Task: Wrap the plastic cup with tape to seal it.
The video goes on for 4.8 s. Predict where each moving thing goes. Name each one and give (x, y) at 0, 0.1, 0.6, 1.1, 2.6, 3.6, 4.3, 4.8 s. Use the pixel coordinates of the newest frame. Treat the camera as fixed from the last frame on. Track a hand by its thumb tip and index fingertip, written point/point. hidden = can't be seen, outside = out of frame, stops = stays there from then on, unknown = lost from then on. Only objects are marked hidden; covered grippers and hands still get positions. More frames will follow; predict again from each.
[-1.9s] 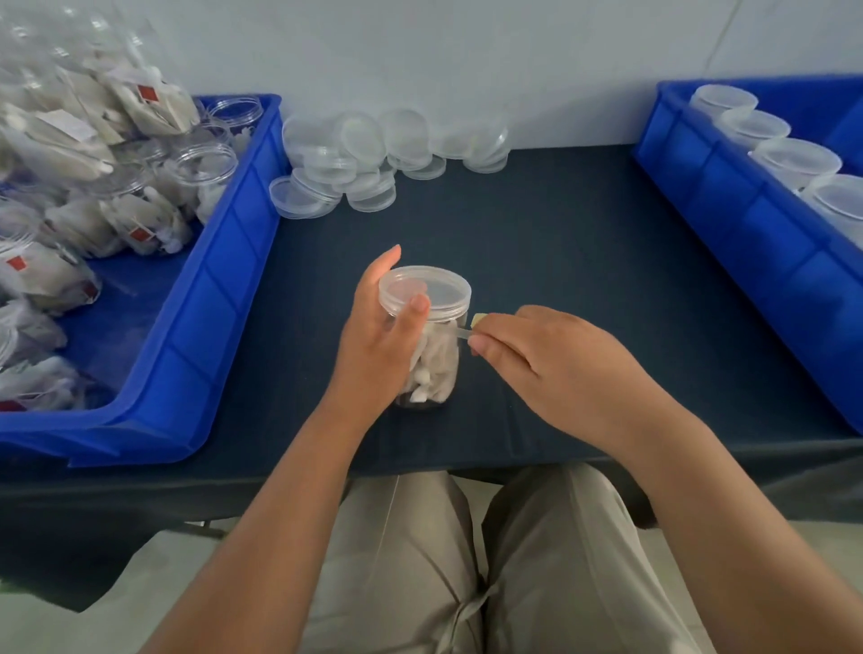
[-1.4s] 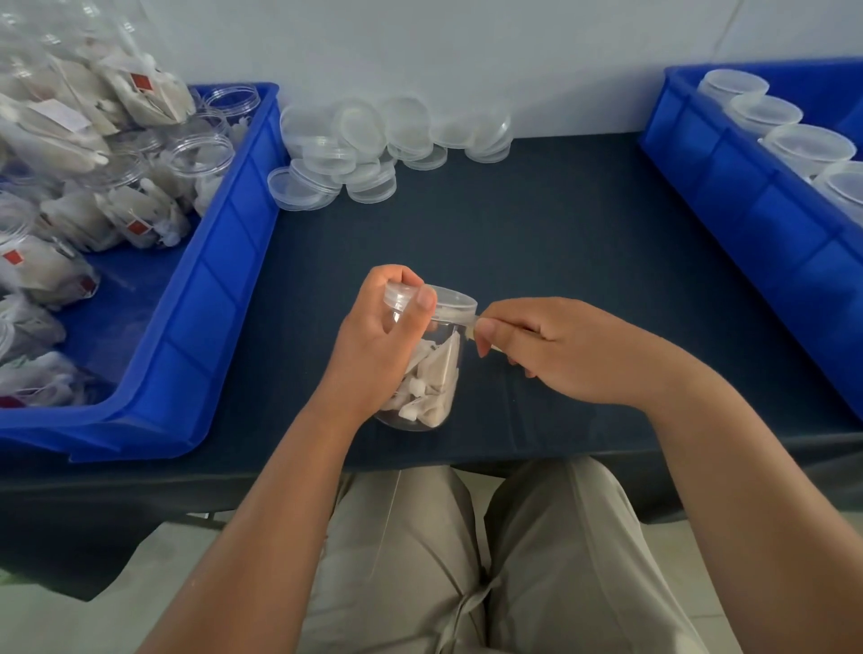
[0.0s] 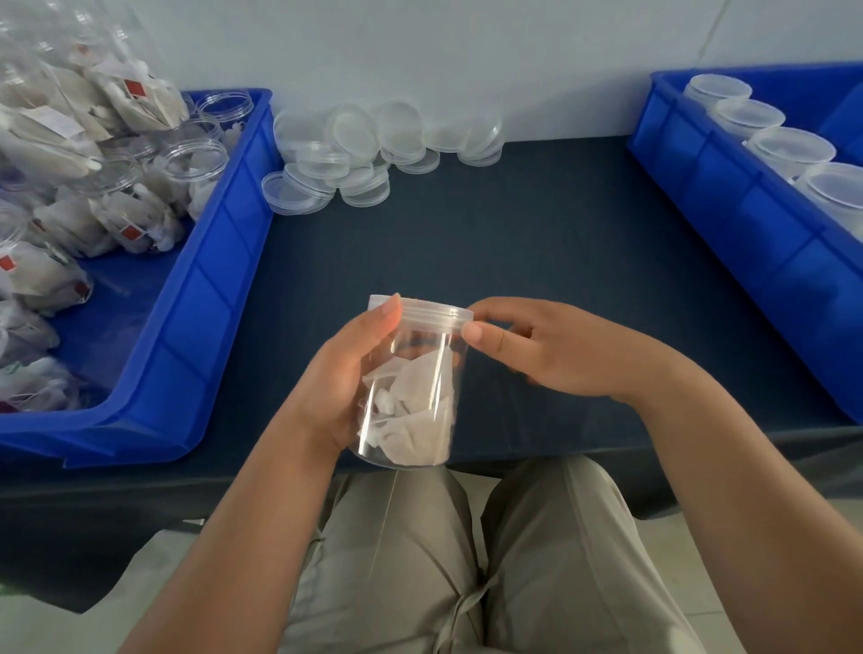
clear lidded plastic cup of tea bags: (411, 384) (409, 384) (420, 380) (407, 387) (404, 406) (411, 398) (401, 409) (420, 398)
roll of clear yellowish tape: (519, 357) (525, 366) (554, 376) hidden (515, 365) (520, 383) hidden hidden
left hand: (411, 303)/(442, 325) (409, 308)/(434, 319) (397, 291)/(432, 291) (427, 306)/(407, 274) (398, 303)/(424, 333) (378, 295)/(423, 323) (379, 297)/(432, 331) (387, 293)/(427, 309)
right hand: (469, 320)/(449, 337) (473, 326)/(453, 336) (473, 332)/(471, 356) (462, 337)/(448, 337) (474, 341)/(446, 328) (467, 347)/(491, 380) (467, 336)/(441, 334) (466, 333)/(462, 340)

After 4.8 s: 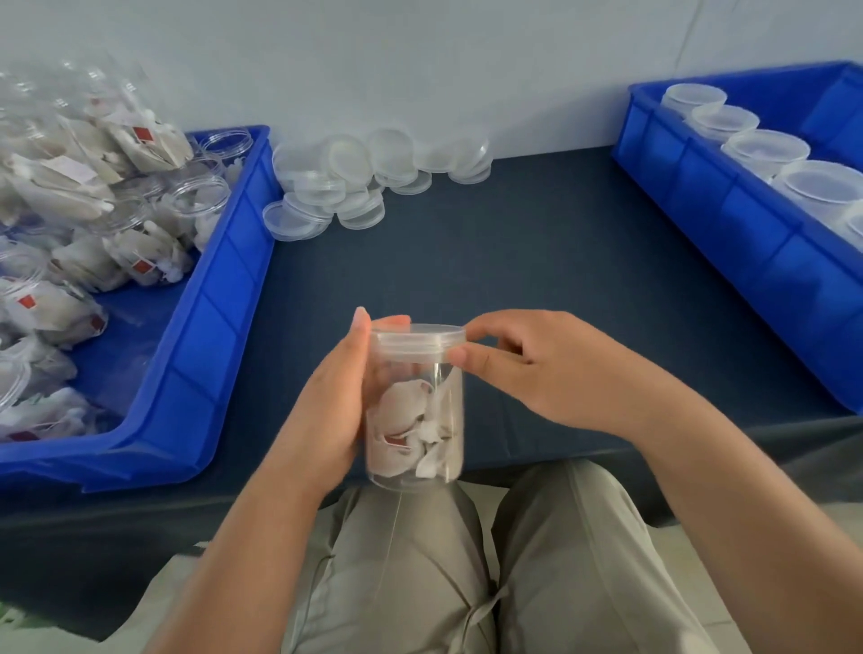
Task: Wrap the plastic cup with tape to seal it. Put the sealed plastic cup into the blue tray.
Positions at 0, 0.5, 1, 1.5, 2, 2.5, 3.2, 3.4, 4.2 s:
clear lidded plastic cup of tea bags: (414, 407) (397, 407) (400, 437) (396, 406) (394, 430) (384, 410) (405, 422) (411, 422) (442, 435)
roll of clear yellowish tape: hidden (495, 362) (496, 365) (498, 369) (498, 356) (504, 338) (496, 355) stops
left hand: (375, 310)/(418, 323) (420, 338)/(395, 304) (396, 344)/(431, 359) (423, 363)/(385, 304) (403, 373)/(415, 354) (344, 321)/(370, 297) (389, 363)/(381, 300) (387, 356)/(382, 297) (445, 374)/(428, 303)
right hand: (452, 343)/(452, 351) (442, 351)/(442, 348) (458, 353)/(436, 358) (446, 372)/(435, 345) (460, 364)/(446, 326) (477, 360)/(462, 323) (468, 334)/(431, 342) (463, 341)/(458, 353) (536, 305)/(451, 309)

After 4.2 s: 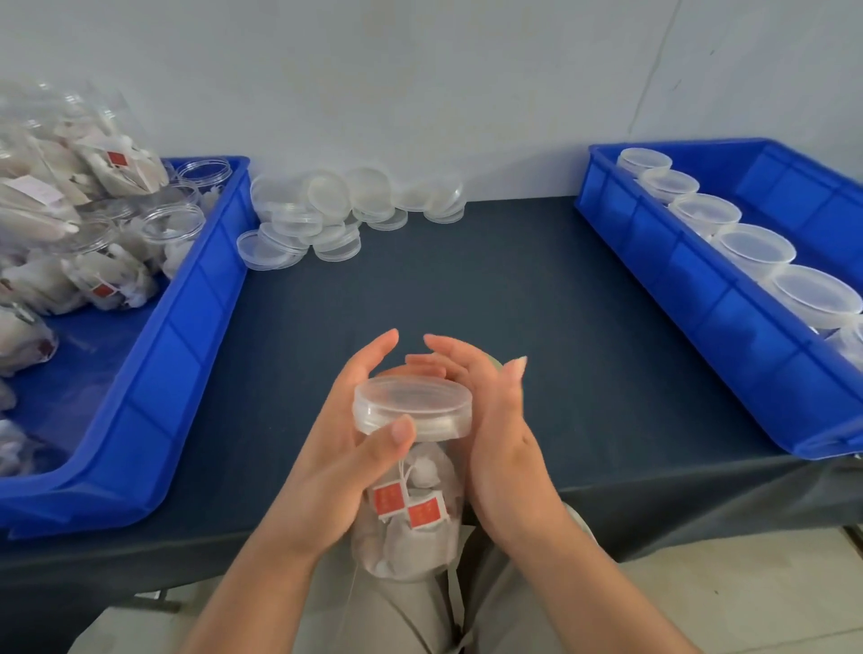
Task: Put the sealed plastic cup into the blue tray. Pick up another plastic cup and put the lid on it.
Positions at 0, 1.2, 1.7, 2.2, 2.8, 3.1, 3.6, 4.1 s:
clear lidded plastic cup of tea bags: (410, 476) hidden hidden hidden (676, 160) stops
clear plastic cup of tea bags: (12, 448) (12, 448) (12, 448) (12, 448) (12, 448) outside outside (285, 318)

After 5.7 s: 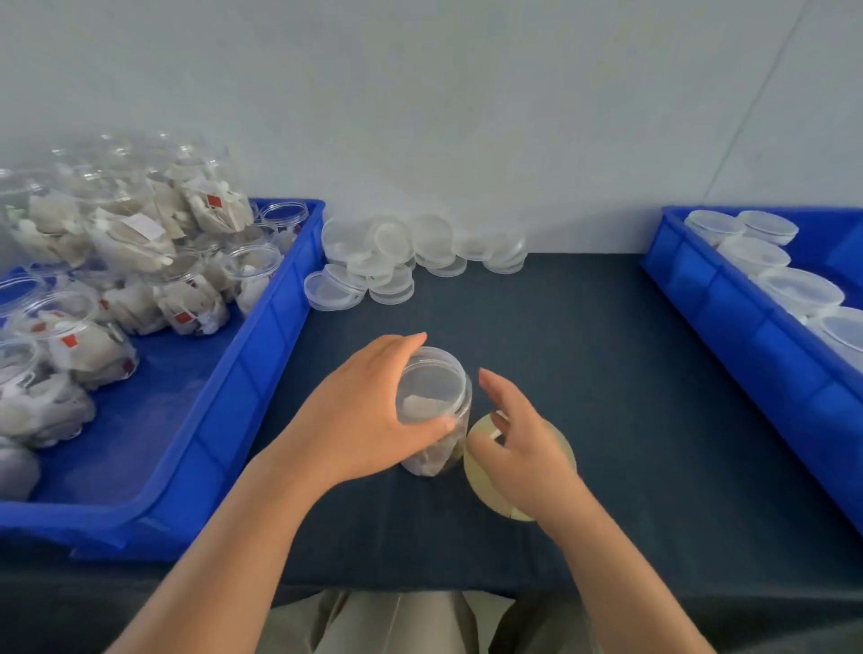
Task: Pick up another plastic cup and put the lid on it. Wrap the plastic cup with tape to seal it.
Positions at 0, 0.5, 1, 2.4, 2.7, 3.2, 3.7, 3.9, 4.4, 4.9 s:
roll of clear yellowish tape: (519, 465) (519, 465) (519, 465) (519, 465) (515, 459) (552, 579) (548, 569) (553, 570) (548, 585) (548, 577)
clear plastic cup of tea bags: (433, 415) (446, 427) (452, 459) (411, 483) (415, 457) (421, 466) stops
round translucent plastic lid: (429, 383) (439, 390) (447, 418) (410, 451) (408, 424) (411, 437) stops
left hand: (456, 419)/(430, 325) (472, 455)/(464, 375) (409, 429)/(396, 344) (446, 496)/(427, 400) (444, 475)/(416, 363) (567, 523)/(581, 496) (549, 524)/(559, 507) (548, 536)/(542, 537) (540, 530)/(532, 530) (512, 539)/(485, 556)
right hand: (466, 428)/(472, 370) (395, 467)/(431, 405) (420, 509)/(457, 422) (480, 516)/(494, 439) (508, 516)/(514, 494) (577, 471)/(581, 578) (562, 493)/(537, 529) (554, 503)/(535, 551) (535, 506)/(533, 556) (516, 522)/(550, 548)

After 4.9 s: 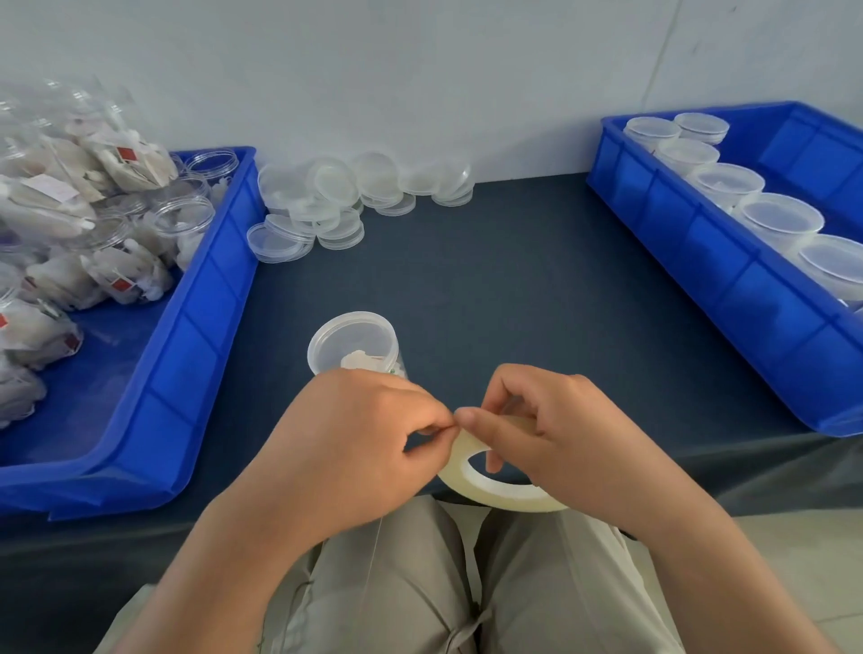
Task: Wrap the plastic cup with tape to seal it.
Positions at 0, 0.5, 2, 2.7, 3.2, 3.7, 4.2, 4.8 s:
roll of clear yellowish tape: (506, 465) (480, 467) (487, 462) (495, 467) (481, 493) (477, 498) stops
left hand: (455, 423)/(437, 446) (472, 439)/(462, 437) (430, 456)/(408, 475) (440, 428)/(438, 444) (459, 450)/(465, 447) (445, 443)/(460, 441) stops
right hand: (458, 408)/(492, 428) (460, 407)/(491, 440) (444, 427)/(494, 443) (465, 406)/(502, 440) (457, 420)/(487, 456) (453, 418)/(480, 459) stops

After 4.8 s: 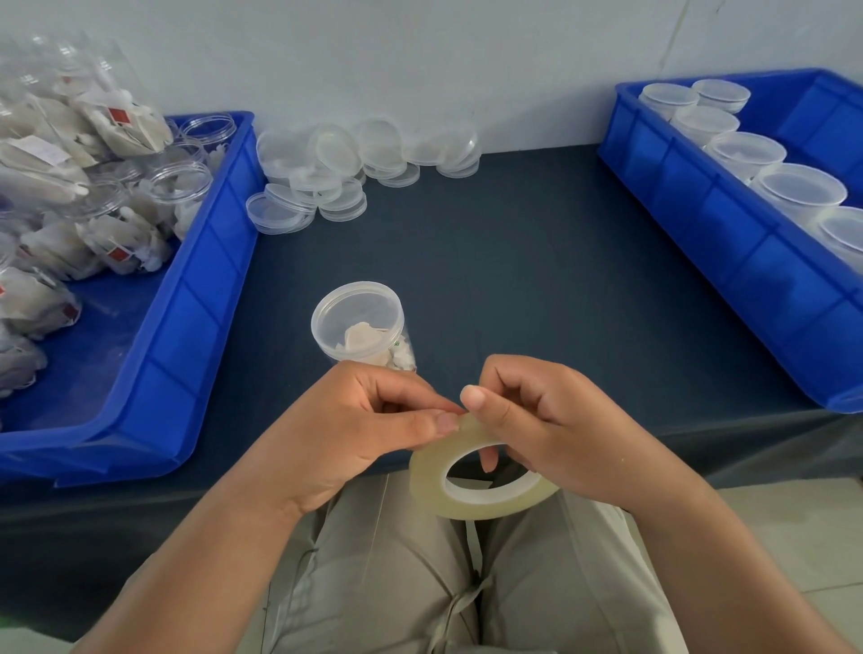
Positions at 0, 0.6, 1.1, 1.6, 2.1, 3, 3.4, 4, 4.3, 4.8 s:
roll of clear yellowish tape: (484, 467) (483, 465) (481, 467) (478, 463) (480, 442) (480, 448) (463, 430) (456, 444) stops
left hand: (459, 413)/(469, 415) (454, 412)/(467, 413) (455, 413)/(464, 416) (450, 409)/(466, 408) (412, 452)/(414, 446) (416, 444)/(404, 447) (478, 415)/(468, 404) (441, 410)/(461, 404) stops
right hand: (460, 383)/(485, 426) (460, 383)/(485, 426) (456, 384)/(482, 423) (454, 379)/(483, 424) (446, 389)/(488, 418) (453, 388)/(484, 415) (478, 366)/(481, 414) (473, 367)/(475, 425) (473, 367)/(482, 425) (477, 374)/(484, 430)

